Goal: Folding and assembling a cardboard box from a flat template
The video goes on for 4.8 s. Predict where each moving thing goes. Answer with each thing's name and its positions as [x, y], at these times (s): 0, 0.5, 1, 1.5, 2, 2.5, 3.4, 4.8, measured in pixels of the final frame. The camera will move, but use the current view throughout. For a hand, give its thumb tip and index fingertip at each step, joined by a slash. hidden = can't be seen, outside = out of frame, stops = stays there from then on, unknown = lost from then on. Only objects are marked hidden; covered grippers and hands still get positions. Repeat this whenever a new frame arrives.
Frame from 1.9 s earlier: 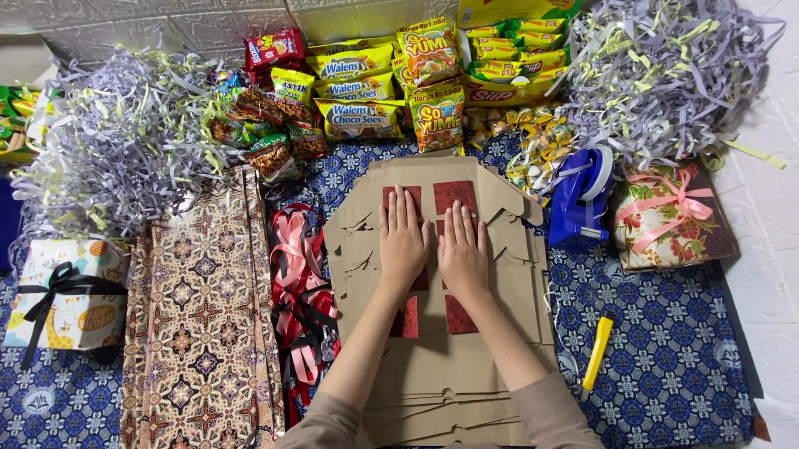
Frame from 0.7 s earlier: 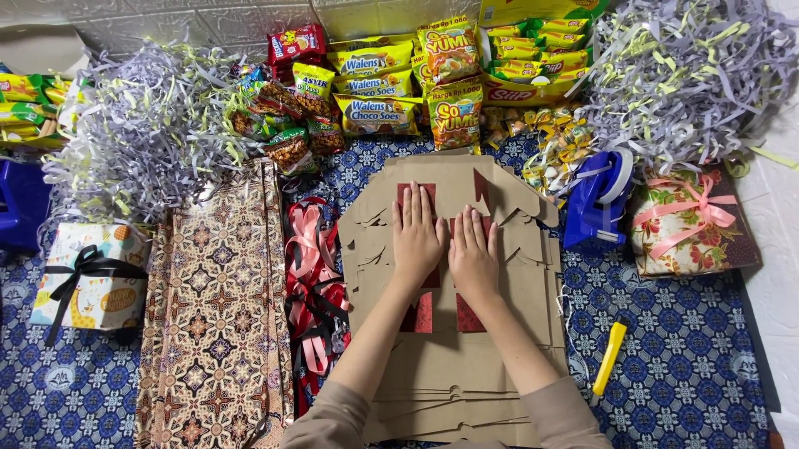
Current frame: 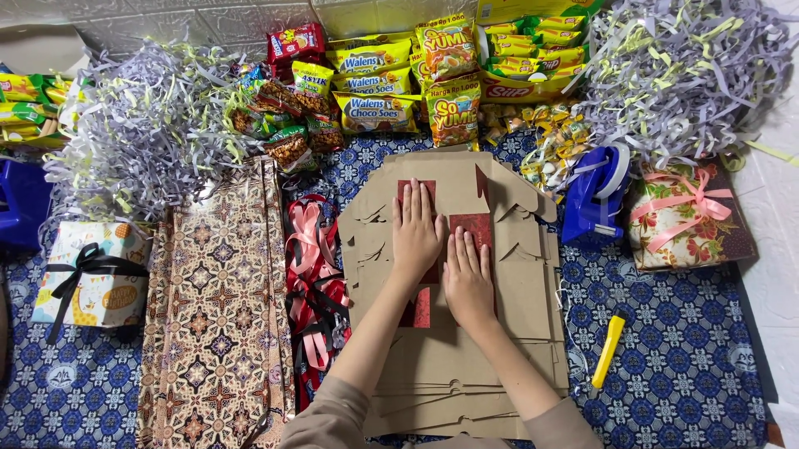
brown cardboard box template with red patterned flaps: [443, 253] [445, 253] [446, 255] [445, 254] [444, 252] [444, 251] [445, 248] [462, 257]
left hand: [443, 217]/[424, 187] [425, 244]/[435, 223] [444, 271]/[443, 240] [442, 272]/[442, 238] [440, 272]/[442, 236] [442, 272]/[443, 236] [431, 257]/[409, 228] [413, 255]/[411, 222]
right hand: [447, 265]/[450, 237] [446, 267]/[451, 239] [447, 267]/[451, 239] [446, 269]/[450, 241] [446, 279]/[447, 250] [446, 278]/[447, 249] [463, 271]/[457, 251] [499, 225]/[522, 190]

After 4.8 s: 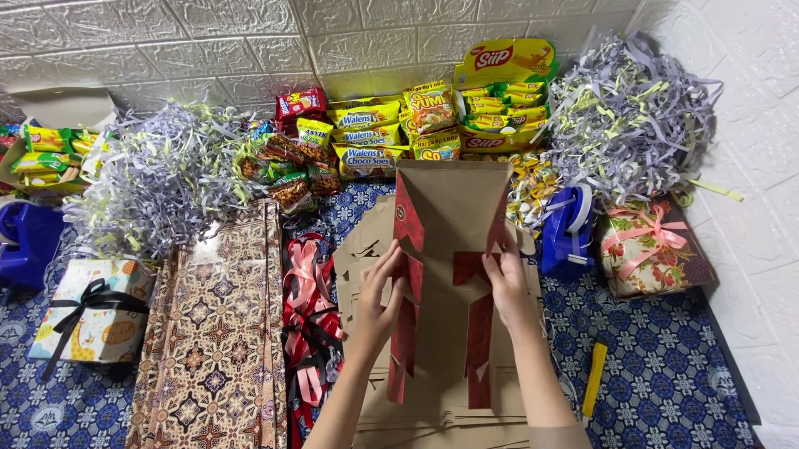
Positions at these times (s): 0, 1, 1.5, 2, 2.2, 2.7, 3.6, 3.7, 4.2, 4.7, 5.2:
brown cardboard box template with red patterned flaps: [447, 281] [435, 300] [434, 298] [433, 295] [433, 287] [434, 278] [433, 275] [435, 275] stops
left hand: [403, 280]/[400, 249] [421, 283]/[412, 256] [422, 283]/[413, 254] [424, 281]/[411, 254] [438, 291]/[411, 255] [434, 293]/[417, 259] [393, 282]/[393, 254] [384, 282]/[386, 255] [388, 285]/[389, 255] [380, 290]/[376, 280] [379, 291]/[383, 296]
right hand: [479, 251]/[498, 220] [445, 261]/[455, 239] [437, 287]/[445, 261] [437, 302]/[441, 273] [443, 298]/[443, 266] [435, 285]/[442, 260] [436, 283]/[441, 258] [437, 282]/[442, 258] [442, 302]/[439, 280] [387, 388]/[406, 334] [403, 363]/[415, 377]

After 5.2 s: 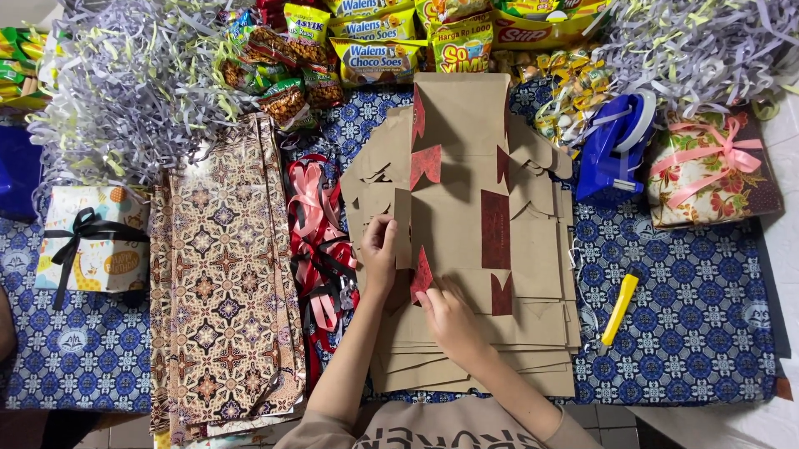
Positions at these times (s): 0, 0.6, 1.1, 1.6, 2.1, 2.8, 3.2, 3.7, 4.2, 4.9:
left hand: [393, 222]/[397, 227] [389, 219]/[396, 225] [401, 223]/[406, 231] [402, 225]/[407, 232] [405, 226]/[409, 233] [405, 228]/[410, 236] [414, 231]/[422, 226] [427, 236]/[419, 198] stops
right hand: [420, 297]/[431, 310] [432, 284]/[434, 297] [426, 279]/[434, 291] [413, 276]/[429, 289] [415, 272]/[432, 287] [419, 263]/[433, 281] [419, 257]/[432, 275] [473, 251]/[483, 222] [491, 261]/[515, 208] [482, 274]/[506, 211]

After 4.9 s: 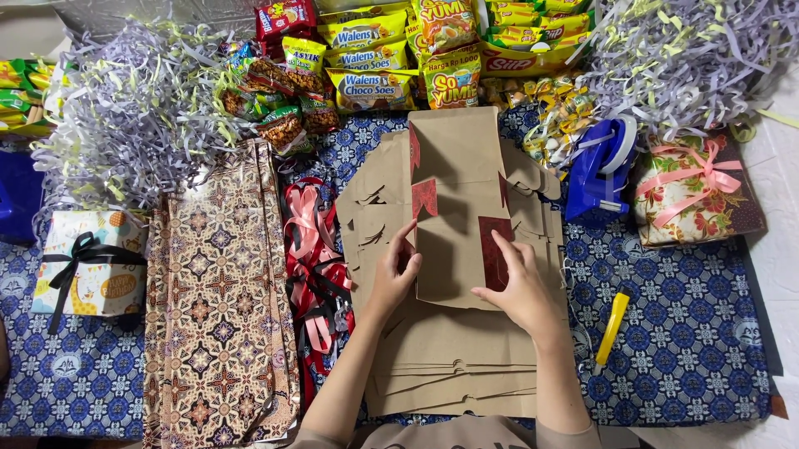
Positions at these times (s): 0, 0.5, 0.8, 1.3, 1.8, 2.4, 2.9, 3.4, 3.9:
right hand: [475, 293]/[497, 230] [522, 278]/[529, 244] [524, 289]/[554, 243] [542, 275]/[547, 279] [531, 279]/[544, 291] [544, 293]/[547, 289] [523, 289]/[514, 279] [539, 273]/[553, 242] [533, 270]/[546, 254]

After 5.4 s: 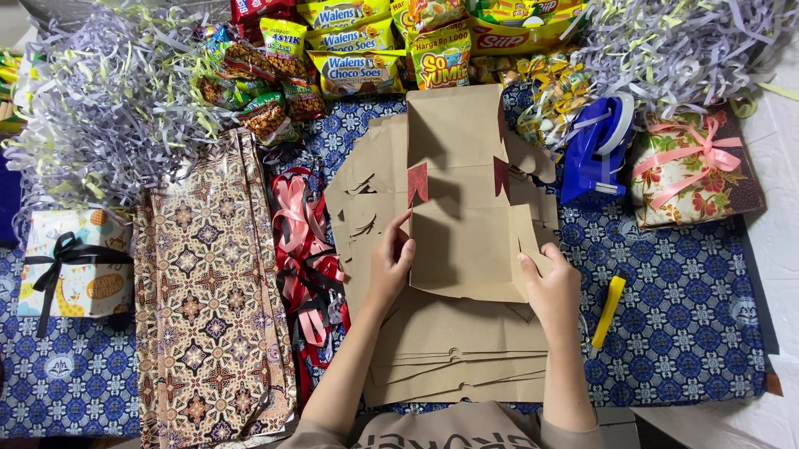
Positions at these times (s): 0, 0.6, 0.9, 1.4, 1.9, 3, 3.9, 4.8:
right hand: [521, 260]/[534, 259] [537, 253]/[534, 227] [536, 245]/[532, 221] [534, 239]/[525, 225] [524, 259]/[531, 240] [523, 250]/[531, 247] [518, 236]/[519, 219] [438, 188]/[437, 164]

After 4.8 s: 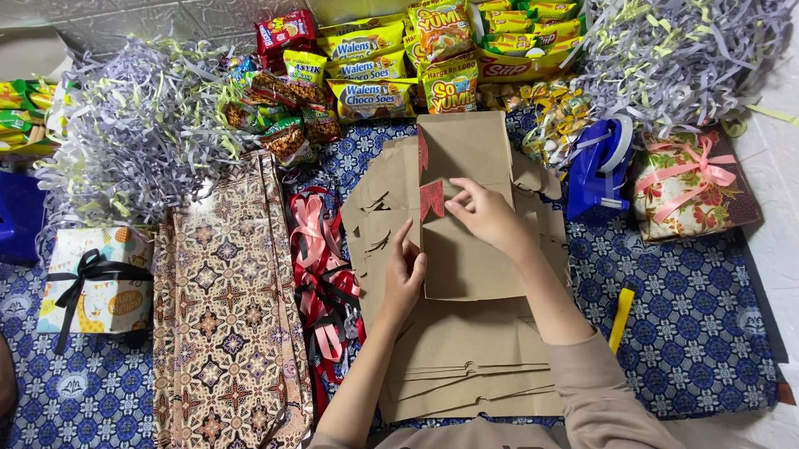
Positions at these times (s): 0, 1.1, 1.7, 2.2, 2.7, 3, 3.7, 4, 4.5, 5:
left hand: [421, 255]/[410, 223] [415, 256]/[413, 241] [417, 256]/[414, 240] [422, 250]/[416, 223] [421, 255]/[423, 239] stops
right hand: [452, 204]/[451, 182] [427, 224]/[430, 224] [428, 241]/[432, 245] [432, 259]/[436, 263] [462, 247]/[457, 230] [505, 222]/[538, 184] [537, 208]/[536, 164] [539, 212]/[526, 181] [538, 219]/[528, 201] [531, 227]/[524, 185]

